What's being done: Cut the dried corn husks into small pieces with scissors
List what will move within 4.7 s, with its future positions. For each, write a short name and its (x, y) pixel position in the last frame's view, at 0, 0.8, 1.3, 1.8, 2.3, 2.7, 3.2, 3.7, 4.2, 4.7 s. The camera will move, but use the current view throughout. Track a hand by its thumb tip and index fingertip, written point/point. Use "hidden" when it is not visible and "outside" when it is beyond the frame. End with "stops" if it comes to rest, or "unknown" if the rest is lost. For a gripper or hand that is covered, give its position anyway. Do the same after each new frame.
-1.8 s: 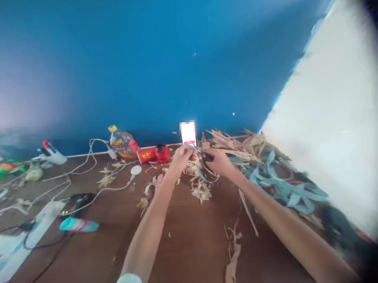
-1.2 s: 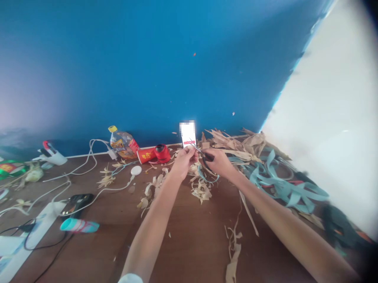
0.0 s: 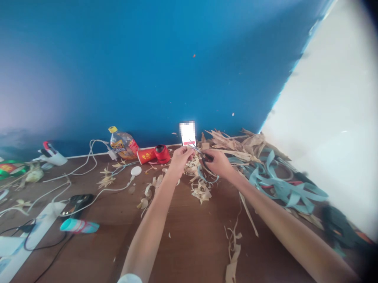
black-handled scissors: (202, 153) (202, 154) (203, 154) (204, 153) (205, 154) (207, 154) (207, 155) (209, 152) (201, 163) (206, 162)
small dried corn husk piece: (193, 150) (193, 151) (193, 149) (193, 148) (194, 150) (194, 150) (193, 152) (192, 161) (187, 164) (188, 164)
left hand: (195, 150)/(194, 153) (195, 150)/(195, 153) (196, 150)/(195, 154) (193, 147)/(192, 154) (194, 149)/(195, 155) (195, 150)/(196, 154) (195, 151)/(194, 153) (197, 159)/(197, 164) (192, 161)/(194, 166) (191, 160)/(194, 164)
right hand: (204, 161)/(200, 155) (206, 161)/(199, 157) (204, 161)/(200, 157) (204, 160)/(201, 157) (206, 160)/(201, 158) (207, 159)/(204, 160) (206, 161)/(205, 157) (208, 159)/(208, 153) (200, 167)/(198, 162) (204, 166)/(201, 162)

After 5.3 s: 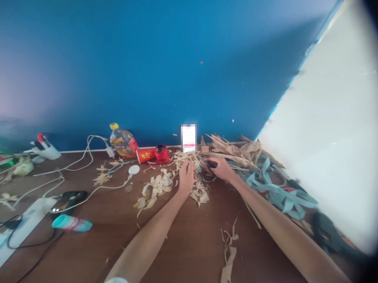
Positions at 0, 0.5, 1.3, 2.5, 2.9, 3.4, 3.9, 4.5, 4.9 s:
black-handled scissors: (208, 163) (205, 167) (202, 170) (202, 168) (204, 164) (202, 167) stops
left hand: (193, 164)/(194, 168) (190, 161)/(190, 162) (190, 162)/(188, 165) (188, 162)/(187, 162) (191, 162)/(188, 160) (190, 161)/(190, 163) (192, 164)/(191, 166) stops
right hand: (206, 167)/(204, 163) (205, 171)/(202, 166) (204, 172)/(202, 172) (209, 172)/(203, 169) (209, 169)/(204, 161) (207, 172)/(203, 166) stops

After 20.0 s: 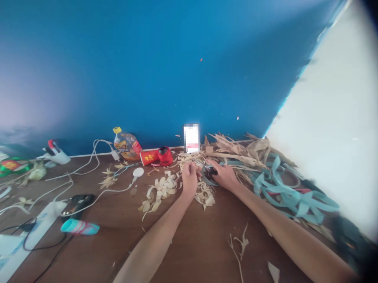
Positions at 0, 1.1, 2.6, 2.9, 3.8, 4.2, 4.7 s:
black-handled scissors: (208, 168) (206, 170) (208, 168) (207, 170) (206, 171) (213, 162) (218, 147)
small dried corn husk piece: (191, 166) (192, 166) (192, 167) (192, 167) (190, 168) (192, 162) (166, 171)
left hand: (194, 163)/(195, 167) (196, 164)/(196, 169) (196, 165)/(197, 170) (195, 165)/(195, 172) (195, 168)/(194, 173) (193, 160)/(195, 163) (168, 173)/(168, 170)
right hand: (214, 173)/(207, 160) (211, 174)/(207, 170) (211, 172)/(207, 167) (210, 175)/(206, 169) (212, 174)/(206, 170) (216, 166)/(212, 160) (218, 153)/(216, 147)

